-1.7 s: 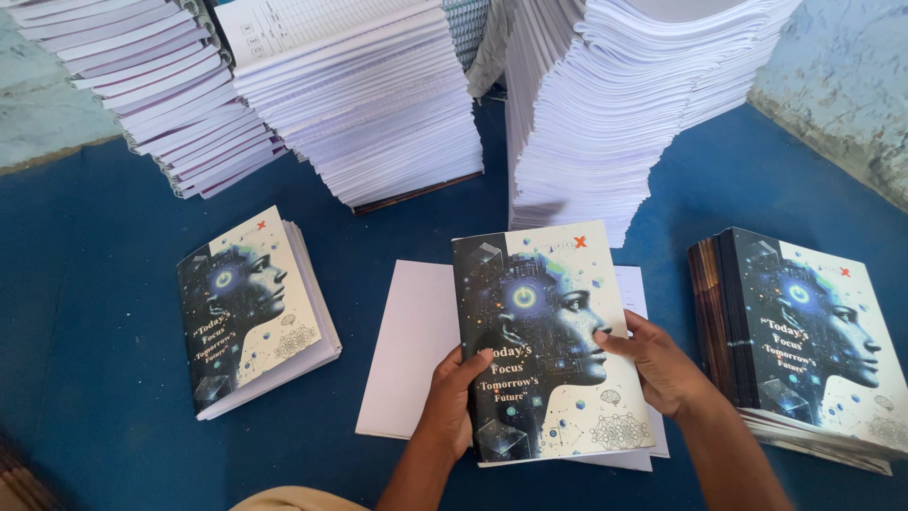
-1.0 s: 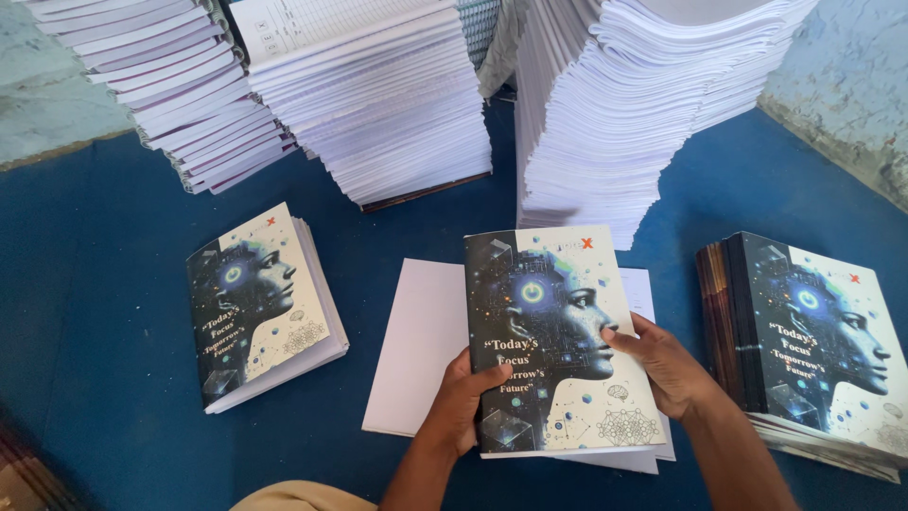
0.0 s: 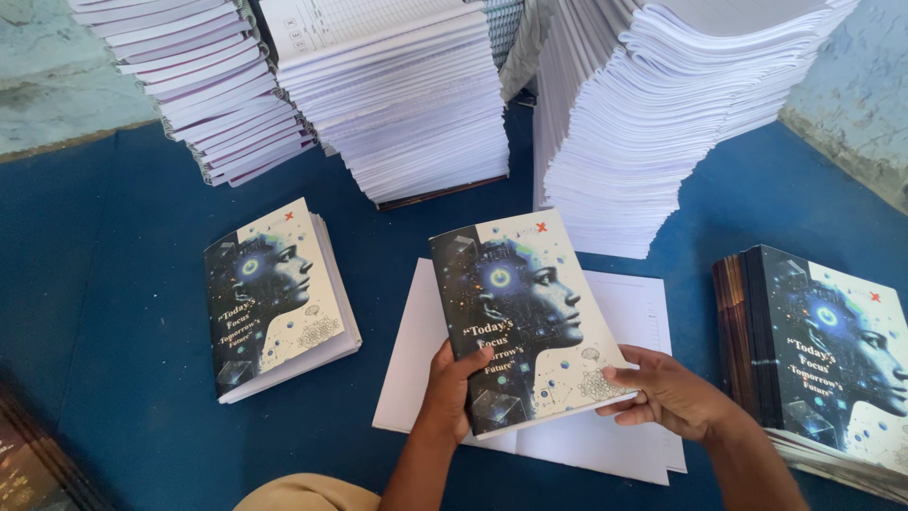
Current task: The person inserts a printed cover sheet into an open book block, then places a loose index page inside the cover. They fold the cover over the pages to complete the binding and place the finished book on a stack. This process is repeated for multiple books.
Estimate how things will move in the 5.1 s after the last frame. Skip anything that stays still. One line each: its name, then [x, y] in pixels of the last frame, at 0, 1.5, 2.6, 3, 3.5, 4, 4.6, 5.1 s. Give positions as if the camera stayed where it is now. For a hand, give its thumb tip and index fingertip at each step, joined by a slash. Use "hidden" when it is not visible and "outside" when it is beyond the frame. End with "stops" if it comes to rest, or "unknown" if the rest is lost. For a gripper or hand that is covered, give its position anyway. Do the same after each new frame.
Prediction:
notebook with robot-face cover: [528, 321] [375, 263] [236, 254] [257, 275] [258, 279] [261, 280] [255, 290] [255, 290]
left hand: [490, 350]/[489, 335] [443, 340]/[474, 346] [461, 340]/[493, 347] [473, 342]/[503, 350] [477, 342]/[506, 342] [472, 339]/[506, 344] [475, 338]/[499, 342] [457, 340]/[472, 343]
right hand: [606, 367]/[599, 356] [473, 311]/[463, 299] [319, 285]/[322, 276] [328, 301]/[335, 290] [330, 308]/[336, 298] [330, 314]/[354, 286] [346, 293]/[380, 278] [395, 287]/[420, 276]

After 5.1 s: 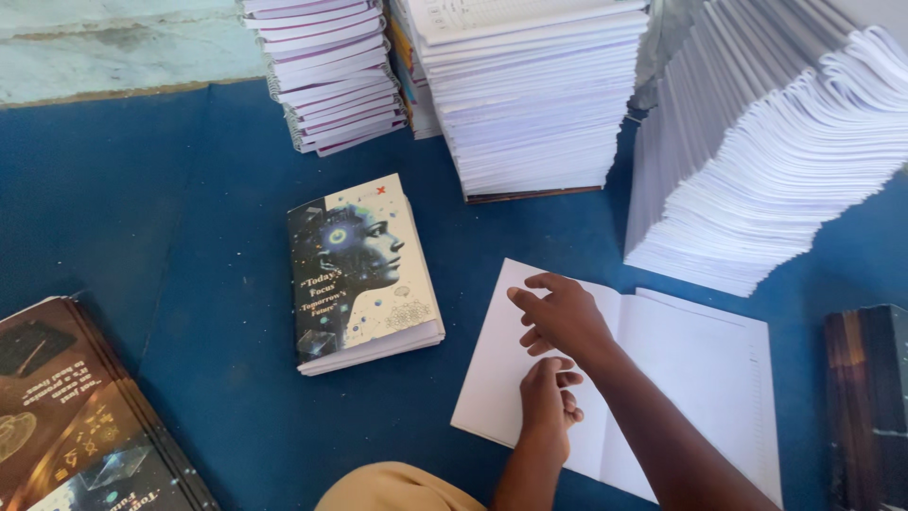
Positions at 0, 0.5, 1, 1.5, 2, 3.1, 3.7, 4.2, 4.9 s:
folded robot-face cover sheet: outside outside outside outside outside outside outside outside [839, 412]
left hand: [561, 359]/[574, 363] [568, 365]/[580, 363] [589, 371]/[594, 375] [601, 377]/[601, 376] [607, 384]/[605, 377] stops
right hand: [512, 293]/[530, 284] [572, 339]/[584, 331] [622, 401]/[634, 387] [676, 442]/[682, 424] [727, 423]/[736, 407] [863, 422]/outside [869, 445]/[894, 450] [844, 423]/[860, 431] [745, 412]/[764, 413]

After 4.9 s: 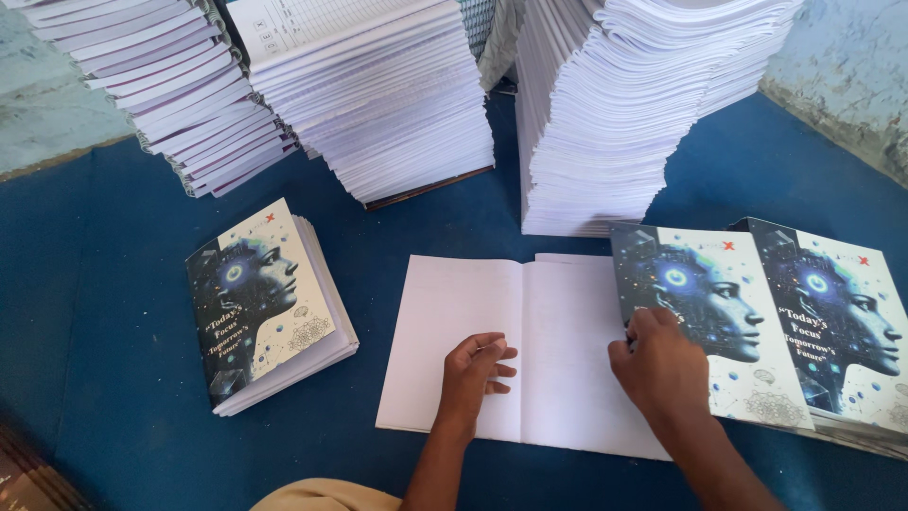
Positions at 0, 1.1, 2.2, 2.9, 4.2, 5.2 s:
folded robot-face cover sheet: [705, 324] [608, 344] [596, 345] [604, 342] [565, 325] [550, 320]
left hand: [501, 342]/[505, 338] [508, 341]/[554, 372] [537, 389]/[534, 366] [540, 394]/[536, 369] [540, 355]/[524, 343] [590, 367]/[547, 319]
right hand: [621, 342]/[637, 340] [538, 375]/[551, 360] [633, 340]/[664, 334] [652, 334]/[681, 324] [607, 295]/[590, 302] [589, 299]/[571, 309]

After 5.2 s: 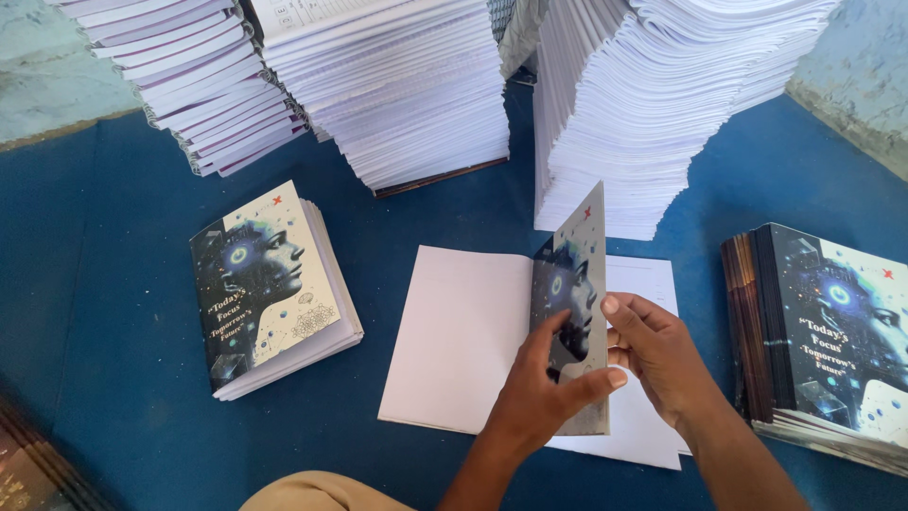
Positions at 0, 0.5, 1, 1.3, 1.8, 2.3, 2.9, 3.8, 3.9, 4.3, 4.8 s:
folded robot-face cover sheet: [570, 321] [579, 323] [555, 333] [554, 333] [549, 345] stops
white index page block: [731, 7] [731, 7] [731, 7] [731, 7] [731, 7] [731, 7] [731, 7] [731, 7] [731, 7] [731, 7] outside
left hand: [615, 374]/[564, 319] [584, 366]/[560, 304] [506, 347]/[500, 270] [476, 336]/[472, 270] [429, 353]/[416, 289] [429, 363]/[414, 319] [432, 370]/[426, 348] [460, 335]/[466, 313] [460, 335]/[465, 317] [463, 335]/[466, 314] [462, 338]/[467, 322]
right hand: [611, 301]/[589, 310] [623, 298]/[607, 311] [662, 304]/[652, 311] [679, 311]/[676, 323] [693, 327]/[696, 339] [683, 344]/[698, 361] [663, 367]/[692, 350] [677, 258]/[696, 245] [681, 219]/[700, 205] [677, 89]/[703, 72] outside

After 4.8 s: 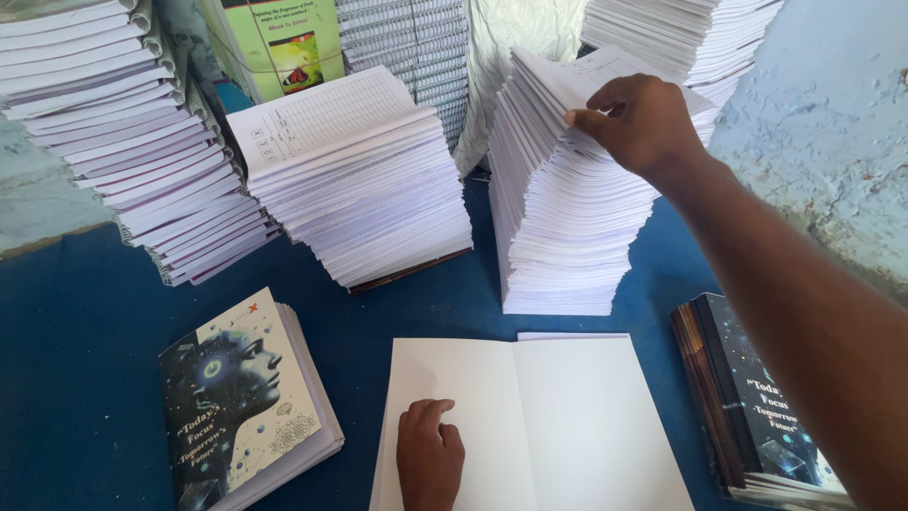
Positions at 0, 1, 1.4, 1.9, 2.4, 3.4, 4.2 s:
white index page block: [610, 85] [612, 85] [615, 87] [620, 94] [623, 98] [633, 108] [655, 194]
right hand: [571, 120]/[593, 112] [577, 117]/[599, 105] [588, 144]/[616, 132] [614, 118]/[624, 135] [624, 134]/[645, 133] [632, 138]/[618, 151] [636, 281]/[624, 270]

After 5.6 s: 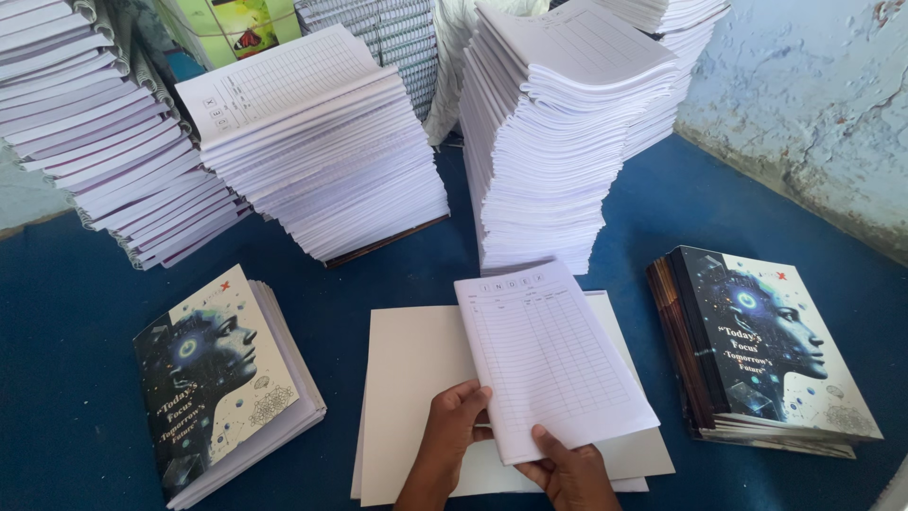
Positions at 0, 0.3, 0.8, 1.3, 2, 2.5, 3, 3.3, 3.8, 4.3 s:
white index page block: [546, 358] [545, 373] [539, 375] [536, 377] [533, 375] [546, 365] [584, 374] [580, 375] [568, 377] [567, 377]
left hand: [486, 387]/[499, 390] [483, 398]/[496, 404] [480, 402]/[491, 406] [476, 404]/[485, 407] [475, 405]/[486, 408] [479, 400]/[485, 402] [479, 426]/[486, 402] [480, 442]/[485, 397] [485, 439]/[485, 403] [440, 419]/[399, 393]
right hand: [541, 425]/[546, 422] [532, 436]/[539, 430] [571, 410]/[569, 413] [630, 367]/[604, 390] [564, 377]/[563, 363] [579, 376]/[579, 348] [617, 390]/[623, 370] [613, 391]/[619, 369] [605, 390]/[609, 368] [603, 394]/[606, 369]

